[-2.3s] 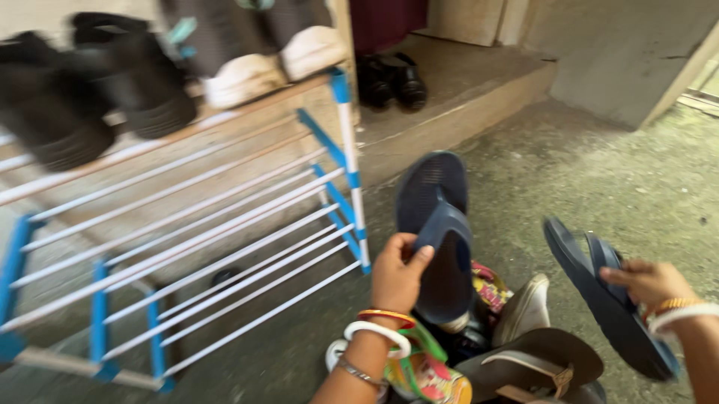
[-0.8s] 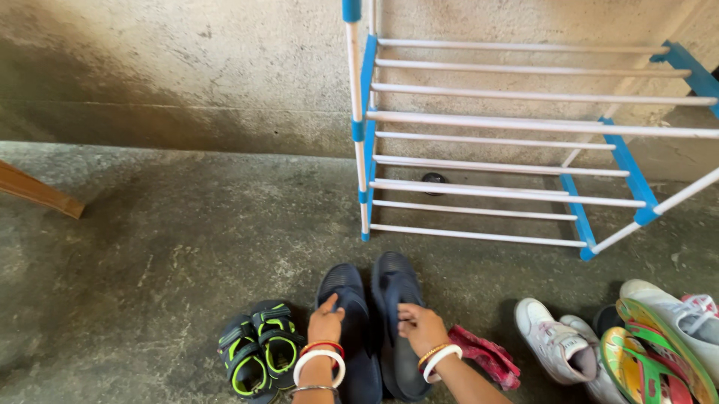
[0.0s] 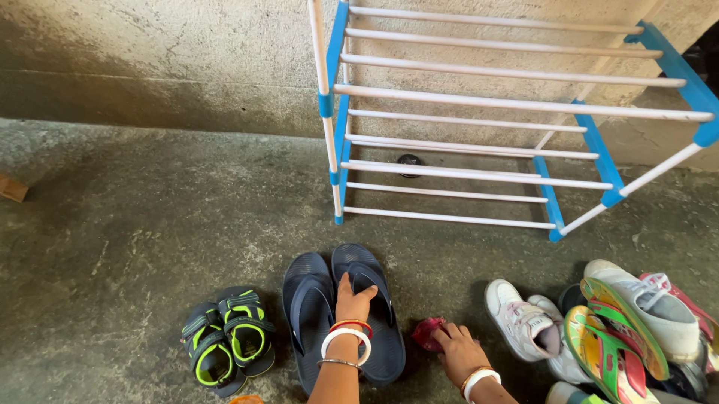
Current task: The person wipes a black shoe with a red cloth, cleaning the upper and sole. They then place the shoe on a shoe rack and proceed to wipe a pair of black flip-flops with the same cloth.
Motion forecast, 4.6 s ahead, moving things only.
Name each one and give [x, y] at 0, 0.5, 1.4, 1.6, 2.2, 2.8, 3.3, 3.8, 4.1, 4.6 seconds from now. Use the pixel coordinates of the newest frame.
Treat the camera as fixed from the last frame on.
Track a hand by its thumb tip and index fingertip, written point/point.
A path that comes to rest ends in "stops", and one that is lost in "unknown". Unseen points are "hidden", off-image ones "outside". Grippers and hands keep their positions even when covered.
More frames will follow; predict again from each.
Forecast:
dark navy flip-flop (right foot): [370, 311] [378, 321] [374, 323] [373, 309] [391, 332] [396, 333] [378, 300] [371, 295] [373, 295] [357, 293]
red cloth: [430, 336] [448, 327] [434, 320] [391, 303] [411, 274] [413, 268] [413, 249] [419, 259] [407, 283] [390, 300]
left hand: [372, 289]/[344, 275] [370, 276]/[372, 282] [376, 296]/[380, 291] [376, 296]/[379, 288] [395, 297]/[394, 290] [400, 303]/[400, 300] [375, 280]/[382, 299] [361, 277]/[372, 295] [365, 278]/[375, 295] [349, 275]/[368, 296]
right hand: [444, 359]/[433, 336] [446, 314]/[448, 303] [440, 324]/[436, 301] [407, 323]/[394, 298] [418, 297]/[402, 274] [438, 295]/[410, 272] [432, 279]/[414, 255] [436, 289]/[419, 257] [427, 315]/[408, 285] [407, 331]/[384, 301]

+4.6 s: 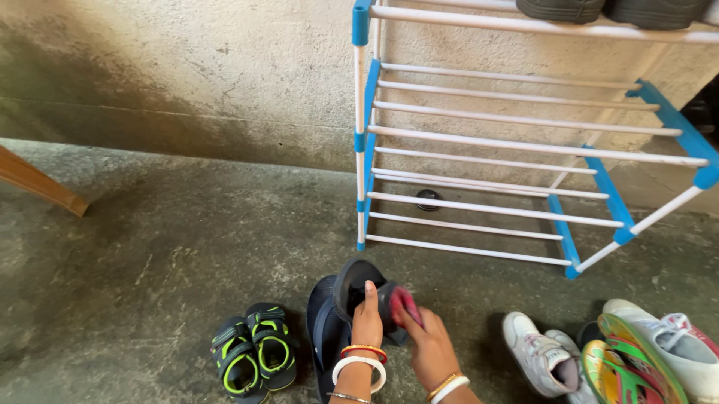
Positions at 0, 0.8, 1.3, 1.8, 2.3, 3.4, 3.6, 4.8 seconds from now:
dark navy flip-flop (right foot): [374, 301] [375, 277] [378, 243] [403, 285] [397, 281] [395, 279] [383, 268] [354, 258]
red cloth: [404, 306] [417, 307] [424, 266] [439, 225] [447, 224] [444, 255] [466, 253] [415, 282]
left hand: [368, 283]/[384, 306] [330, 257]/[377, 256] [353, 223]/[376, 226] [406, 243]/[405, 262] [408, 242]/[407, 264] [397, 237]/[396, 265] [386, 234]/[391, 260] [298, 221]/[341, 210]
right hand: [419, 337]/[399, 308] [433, 318]/[421, 304] [447, 296]/[426, 270] [470, 259]/[446, 228] [474, 271]/[445, 237] [467, 277]/[438, 251] [481, 282]/[453, 242] [441, 301]/[422, 286]

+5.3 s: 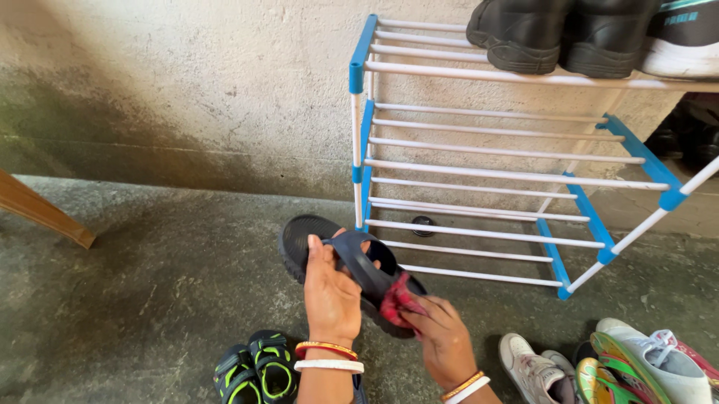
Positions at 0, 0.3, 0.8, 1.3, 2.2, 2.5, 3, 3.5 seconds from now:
dark navy flip-flop (right foot): [355, 274] [380, 280] [388, 300] [391, 305] [400, 309] [382, 298] [368, 302] [356, 281]
red cloth: [401, 301] [422, 257] [442, 265] [433, 296] [443, 244] [423, 272] [395, 268] [400, 265]
left hand: [311, 244]/[345, 233] [359, 247]/[380, 242] [383, 264]/[396, 275] [389, 266]/[400, 280] [392, 275]/[401, 291] [339, 259]/[349, 269] [316, 259]/[324, 271] [298, 254]/[307, 261]
right hand: [419, 324]/[406, 308] [439, 295]/[424, 262] [463, 295]/[447, 261] [439, 313]/[422, 300] [451, 272]/[446, 240] [438, 297]/[421, 271] [418, 308]/[395, 270] [417, 298]/[405, 268]

